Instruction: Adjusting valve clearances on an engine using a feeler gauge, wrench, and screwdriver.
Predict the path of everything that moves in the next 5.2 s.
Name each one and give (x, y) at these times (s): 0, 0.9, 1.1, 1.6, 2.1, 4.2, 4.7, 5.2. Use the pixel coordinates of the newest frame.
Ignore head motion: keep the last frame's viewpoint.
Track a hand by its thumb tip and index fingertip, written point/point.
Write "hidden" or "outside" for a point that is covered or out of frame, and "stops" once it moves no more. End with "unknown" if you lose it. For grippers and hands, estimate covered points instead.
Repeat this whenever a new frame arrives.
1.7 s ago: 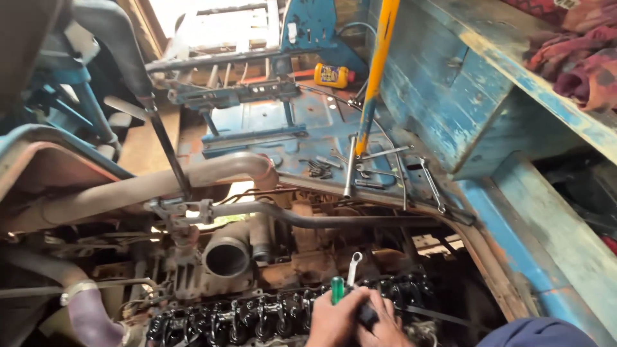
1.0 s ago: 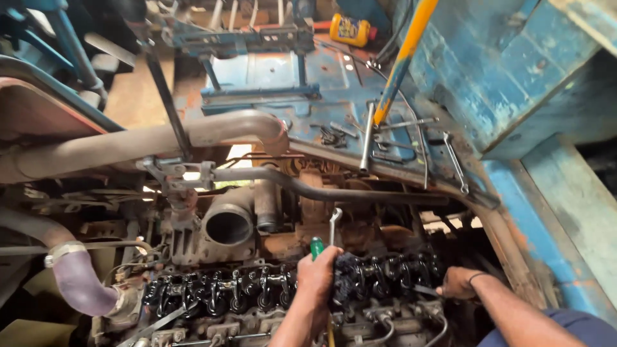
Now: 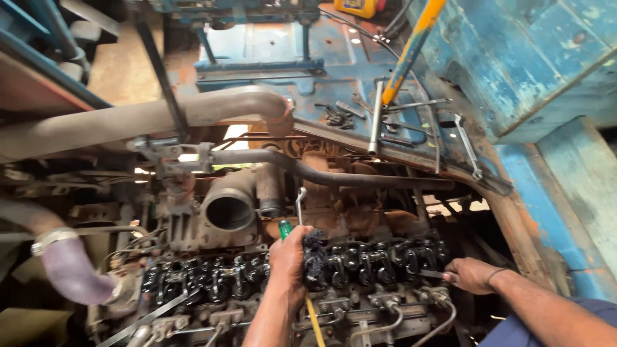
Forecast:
bunch of green screwdriver, ring wrench and dark rag: (303, 251) (468, 274) (466, 266) (467, 257) (394, 198) (136, 75) (144, 84) (141, 95)
long steel feeler gauge strip: (436, 276) (425, 280) (417, 280) (418, 263) (419, 238) (358, 342) (356, 312) (358, 305)
left hand: (308, 227)/(309, 232) (490, 274)/(452, 271) (481, 273)/(454, 269) (485, 260)/(469, 260) (415, 192)/(383, 197) (189, 103)/(153, 82) (180, 117)/(144, 86) (169, 123)/(148, 93)
right hand: (443, 277)/(450, 281) (450, 307)/(453, 310) (448, 306)/(451, 310) (443, 294)/(443, 298) (422, 247)/(423, 254) outside (354, 327)/(347, 331) (356, 319)/(350, 319)

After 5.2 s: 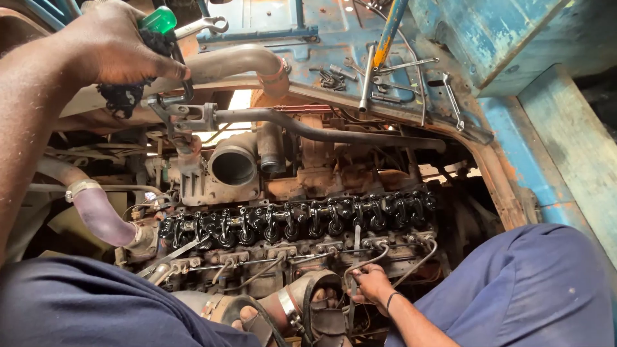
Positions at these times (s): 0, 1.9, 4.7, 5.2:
left hand: (180, 78)/(160, 53) (174, 89)/(156, 77) outside outside

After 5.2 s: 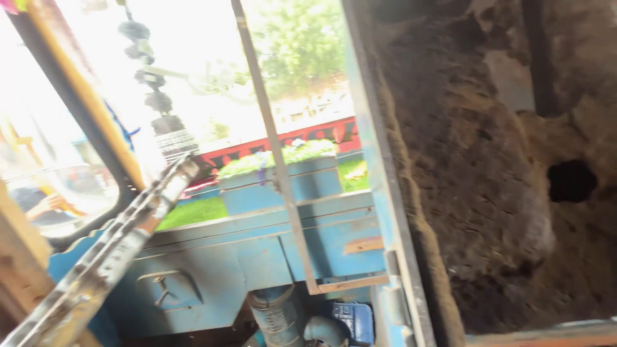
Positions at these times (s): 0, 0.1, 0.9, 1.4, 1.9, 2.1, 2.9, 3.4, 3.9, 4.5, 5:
left hand: (394, 323)/(374, 314) (424, 320)/(404, 312) unknown

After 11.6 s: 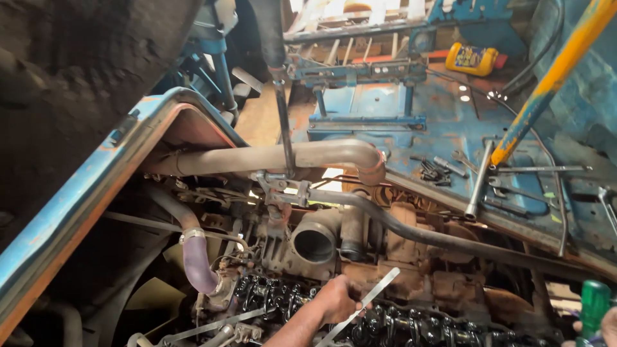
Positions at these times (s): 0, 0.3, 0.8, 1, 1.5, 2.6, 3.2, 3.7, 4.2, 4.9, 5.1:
bunch of green screwdriver, ring wrench and dark rag: hidden (590, 319) (592, 323) (592, 322) (581, 324) (584, 326) hidden hidden hidden (571, 327) (566, 324)
long steel feeler gauge strip: (361, 307) (354, 321) (347, 326) (343, 329) (340, 335) (337, 334) (328, 341) (331, 331) (331, 332) (330, 333) (325, 341)
left hand: (358, 307)/(368, 308) (350, 331)/(355, 330) (342, 333)/(331, 333) (327, 343)/(321, 338) outside/(317, 341) (344, 331)/(321, 334) (332, 346)/outside (330, 334)/(322, 327) (328, 344)/(319, 337) (336, 335)/(318, 329) (335, 332)/(327, 327)

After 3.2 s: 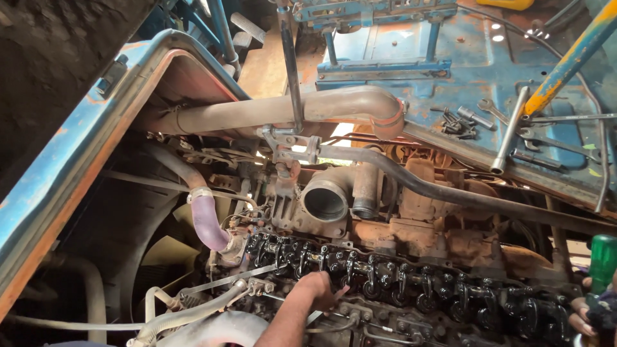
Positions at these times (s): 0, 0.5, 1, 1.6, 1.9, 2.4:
left hand: (340, 302)/(326, 305) (338, 291)/(329, 285) (335, 299)/(327, 293) (344, 291)/(326, 286) (342, 289)/(335, 284) (344, 302)/(338, 295)

